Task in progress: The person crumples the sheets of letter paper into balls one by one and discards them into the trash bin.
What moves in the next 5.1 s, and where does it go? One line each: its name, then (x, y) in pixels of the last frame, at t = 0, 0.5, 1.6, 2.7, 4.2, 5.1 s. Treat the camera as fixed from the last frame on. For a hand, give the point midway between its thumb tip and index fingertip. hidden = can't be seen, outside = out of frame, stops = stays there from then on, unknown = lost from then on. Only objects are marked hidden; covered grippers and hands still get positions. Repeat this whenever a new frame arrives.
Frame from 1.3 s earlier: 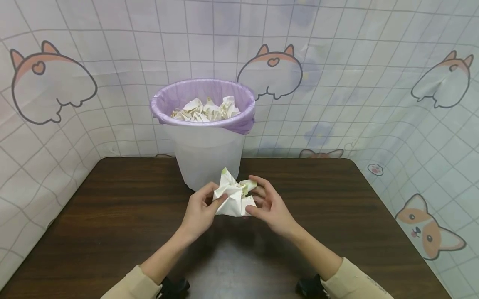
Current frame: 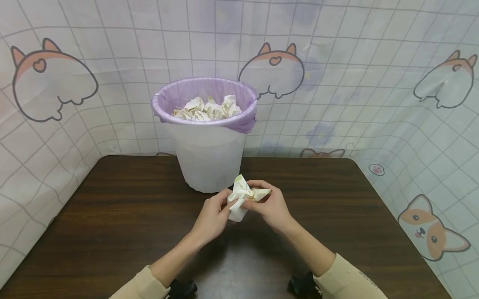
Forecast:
crumpled white letter paper with green print: (242, 197) (244, 200) (231, 198) (237, 196) (238, 192) (237, 201)
left hand: (240, 199) (243, 202) (228, 195) (232, 190) (236, 189) (235, 197)

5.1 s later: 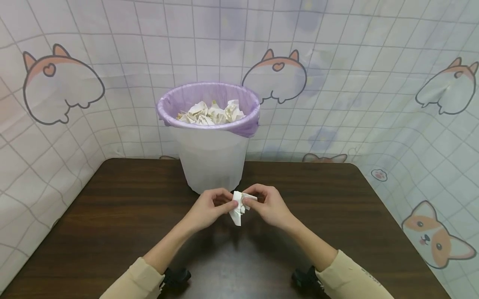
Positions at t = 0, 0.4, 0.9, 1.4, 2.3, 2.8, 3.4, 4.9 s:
crumpled white letter paper with green print: (239, 205) (239, 204) (238, 196) (237, 196) (239, 197) (238, 194) (235, 197) (236, 182)
left hand: (238, 201) (239, 198) (236, 191) (237, 190) (237, 190) (237, 187) (235, 189) (234, 180)
right hand: (241, 197) (242, 194) (241, 191) (244, 192) (239, 191) (238, 190) (238, 192) (237, 185)

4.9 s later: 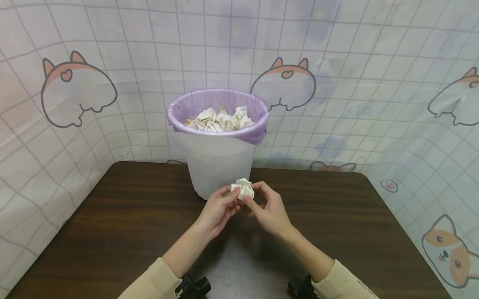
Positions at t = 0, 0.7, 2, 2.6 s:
crumpled white letter paper with green print: (242, 189) (245, 185) (269, 148) (255, 107)
left hand: (240, 187) (242, 186) (176, 120) (178, 121)
right hand: (243, 192) (246, 182) (271, 146) (257, 106)

